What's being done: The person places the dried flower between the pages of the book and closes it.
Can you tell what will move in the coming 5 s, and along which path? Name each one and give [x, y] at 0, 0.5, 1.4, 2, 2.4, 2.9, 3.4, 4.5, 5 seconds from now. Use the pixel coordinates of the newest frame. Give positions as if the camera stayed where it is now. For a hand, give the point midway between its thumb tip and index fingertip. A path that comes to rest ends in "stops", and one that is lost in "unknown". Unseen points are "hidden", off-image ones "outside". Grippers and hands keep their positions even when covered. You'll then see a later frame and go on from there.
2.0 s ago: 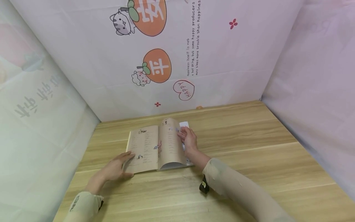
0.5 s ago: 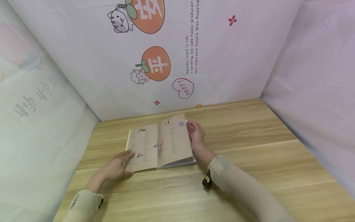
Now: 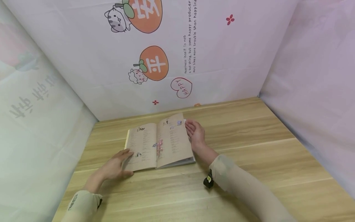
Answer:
left hand: [136, 162] [135, 163] [133, 157] [132, 155] [132, 153] [131, 149] unknown
right hand: [193, 121] [191, 119] [188, 114] [186, 113] [182, 115] [178, 116] [174, 117] [167, 117] [165, 117]

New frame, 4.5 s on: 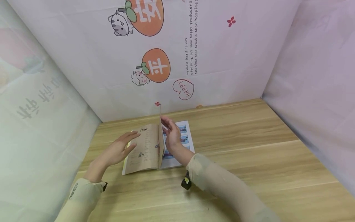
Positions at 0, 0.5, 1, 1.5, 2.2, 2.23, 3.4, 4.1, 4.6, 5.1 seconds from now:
left hand: [141, 139] [145, 135] [149, 132] [151, 130] [146, 133] [146, 133] [134, 141] [134, 150] [138, 157] [139, 159]
right hand: [169, 118] [167, 118] [164, 119] [161, 120] [159, 121] [160, 121] [178, 117] [179, 116] [180, 115] [182, 114]

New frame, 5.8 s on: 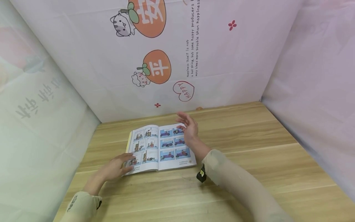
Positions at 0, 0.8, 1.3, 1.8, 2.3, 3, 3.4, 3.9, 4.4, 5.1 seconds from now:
right hand: [187, 113] [191, 113] [193, 115] [195, 121] [195, 132] [196, 142] [195, 146] [195, 150] stops

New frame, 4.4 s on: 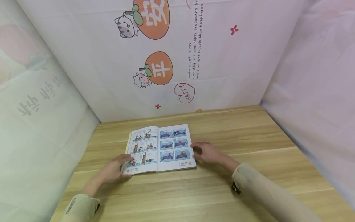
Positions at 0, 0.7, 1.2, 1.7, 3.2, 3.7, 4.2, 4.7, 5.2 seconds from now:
left hand: [136, 167] [136, 166] [135, 165] [134, 163] [134, 161] [135, 161] [136, 161] [136, 151] [132, 146]

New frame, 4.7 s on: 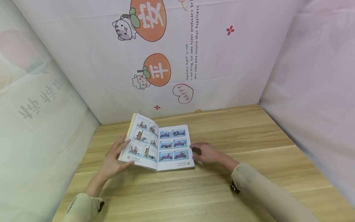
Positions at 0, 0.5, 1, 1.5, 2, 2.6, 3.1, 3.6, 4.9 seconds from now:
yellow comic book: [158, 146] [158, 145] [158, 145] [159, 144] [160, 144] [163, 144] [165, 144] [168, 144] [174, 144]
left hand: [136, 151] [131, 146] [133, 147] [135, 148] [138, 147] [143, 146] [148, 144] [154, 144] [170, 145]

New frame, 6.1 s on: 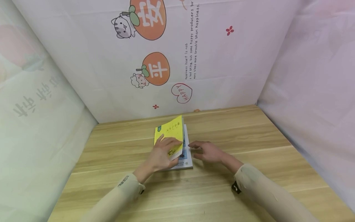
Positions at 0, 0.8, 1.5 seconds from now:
left hand: [184, 151] [189, 156] [190, 159]

